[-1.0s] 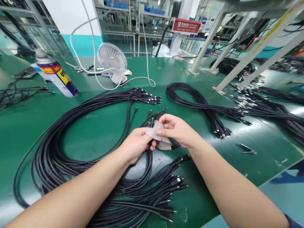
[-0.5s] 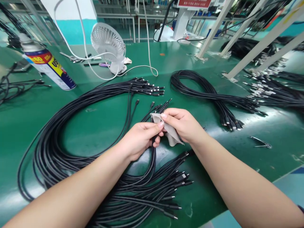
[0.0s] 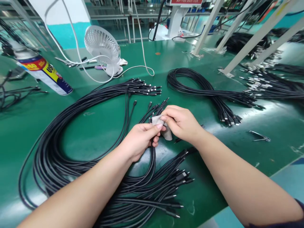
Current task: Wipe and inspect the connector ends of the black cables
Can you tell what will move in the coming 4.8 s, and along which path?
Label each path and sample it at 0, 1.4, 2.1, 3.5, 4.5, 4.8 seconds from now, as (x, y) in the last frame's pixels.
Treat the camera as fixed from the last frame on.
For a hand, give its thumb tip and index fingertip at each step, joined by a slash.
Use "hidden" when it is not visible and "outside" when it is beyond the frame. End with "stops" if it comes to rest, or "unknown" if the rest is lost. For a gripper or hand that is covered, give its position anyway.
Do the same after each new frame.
light grey wiping cloth: (161, 125) (163, 123) (163, 127) (164, 118) (162, 130) (162, 130)
left hand: (168, 125)/(167, 131) (171, 128)/(162, 137) (172, 129)/(163, 138) (168, 127)/(163, 132) (168, 133)/(160, 136) (168, 131)/(160, 133)
right hand: (162, 116)/(163, 123) (157, 114)/(165, 125) (158, 119)/(165, 126) (165, 109)/(168, 118) (160, 124)/(158, 126) (161, 125)/(157, 126)

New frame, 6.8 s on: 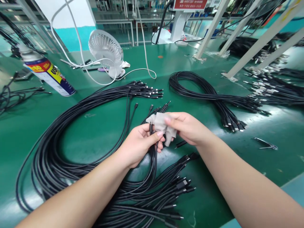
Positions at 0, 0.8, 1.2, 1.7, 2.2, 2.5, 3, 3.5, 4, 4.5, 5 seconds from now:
light grey wiping cloth: (162, 125) (162, 125) (164, 127) (170, 114) (163, 127) (165, 120) (161, 126) (162, 125) (170, 114) (167, 120) (169, 122)
left hand: (171, 133)/(163, 134) (172, 133)/(161, 134) (170, 135)/(162, 137) (169, 134)/(161, 135) (171, 138)/(159, 137) (169, 136)/(158, 136) (174, 140)/(162, 135) (170, 136)/(160, 136) (170, 135)/(160, 137) (174, 141)/(154, 141) (173, 137)/(159, 136)
right hand: (164, 116)/(158, 123) (159, 121)/(161, 128) (161, 120)/(161, 127) (172, 110)/(174, 119) (156, 123)/(160, 131) (163, 115)/(176, 124) (155, 129)/(155, 133) (158, 123)/(160, 128) (168, 109)/(170, 117) (162, 114)/(161, 124) (169, 112)/(164, 125)

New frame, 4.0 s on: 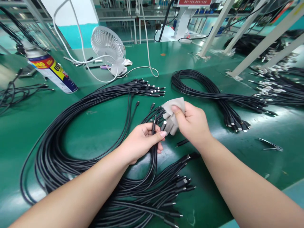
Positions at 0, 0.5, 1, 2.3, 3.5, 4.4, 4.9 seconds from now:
light grey wiping cloth: (171, 113) (169, 118) (171, 120) (162, 123) (167, 121) (166, 121) (173, 113)
left hand: (171, 133)/(161, 135) (175, 139)/(155, 139) (174, 135)/(159, 134) (171, 134)/(159, 133) (171, 134)/(158, 131) (164, 130)/(157, 130) (163, 130)/(157, 129)
right hand: (170, 107)/(171, 116) (164, 112)/(162, 122) (170, 110)/(166, 123) (156, 123)/(158, 128) (162, 125)/(160, 125) (164, 117)/(171, 122) (174, 106)/(176, 113)

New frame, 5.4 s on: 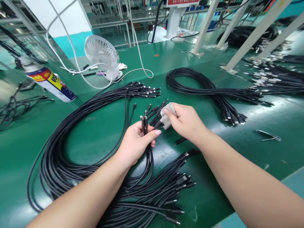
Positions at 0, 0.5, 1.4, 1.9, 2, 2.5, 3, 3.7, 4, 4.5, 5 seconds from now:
light grey wiping cloth: (167, 115) (166, 115) (165, 112) (167, 108) (171, 104) (165, 116) (161, 119) (164, 121) (163, 121) (162, 121) (160, 121)
small bunch of black cables: (149, 149) (149, 146) (155, 153) (152, 149) stops
left hand: (162, 130)/(152, 130) (160, 124)/(157, 130) (173, 141)/(159, 141) (169, 133)/(159, 132) (168, 133)/(159, 133) (168, 132)/(159, 134) (168, 133)/(159, 136) stops
right hand: (165, 110)/(167, 116) (165, 111)/(168, 117) (162, 109)/(157, 118) (175, 91)/(164, 107) (182, 85)/(172, 102) (167, 108)/(159, 115) (157, 123)/(158, 123) (156, 125)/(160, 129) (158, 125)/(159, 128) (158, 122)/(161, 127) (158, 121)/(162, 128)

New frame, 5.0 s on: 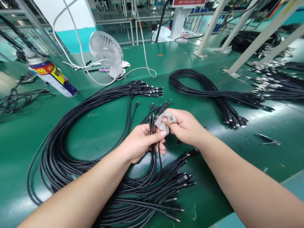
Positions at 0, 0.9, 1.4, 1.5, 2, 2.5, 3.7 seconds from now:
light grey wiping cloth: (164, 121) (163, 117) (164, 120) (165, 120) (165, 119) (168, 115) (169, 113)
small bunch of black cables: (154, 148) (158, 151) (156, 154) (156, 153) (156, 153) (154, 151) (154, 149)
left hand: (172, 134)/(164, 137) (175, 141)/(169, 142) (178, 142)/(166, 147) (178, 143)/(166, 148) (176, 142)/(165, 146) (175, 137)/(162, 140) (173, 134)/(161, 136)
right hand: (162, 120)/(165, 128) (160, 121)/(159, 130) (159, 128)/(161, 136) (158, 127)/(161, 137) (158, 126)/(159, 135) (166, 112)/(162, 116) (165, 109)/(167, 117)

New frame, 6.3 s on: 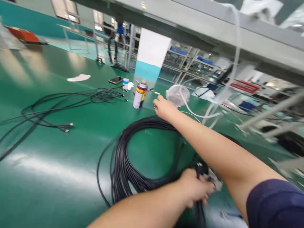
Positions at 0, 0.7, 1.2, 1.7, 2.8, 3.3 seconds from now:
small bunch of black cables: (200, 193) (210, 203) (213, 203) (214, 205) (211, 207) (212, 207)
black pen-like tool with pink tip: (155, 106) outside outside outside outside outside
left hand: (222, 187)/(218, 190) (230, 196)/(219, 193) (232, 197)/(224, 197) (233, 199)/(223, 197) (231, 201)/(222, 197) (232, 202)/(223, 198)
right hand: (156, 108)/(156, 105) (242, 196)/(247, 193) (237, 203)/(245, 201) (236, 203)/(245, 204) stops

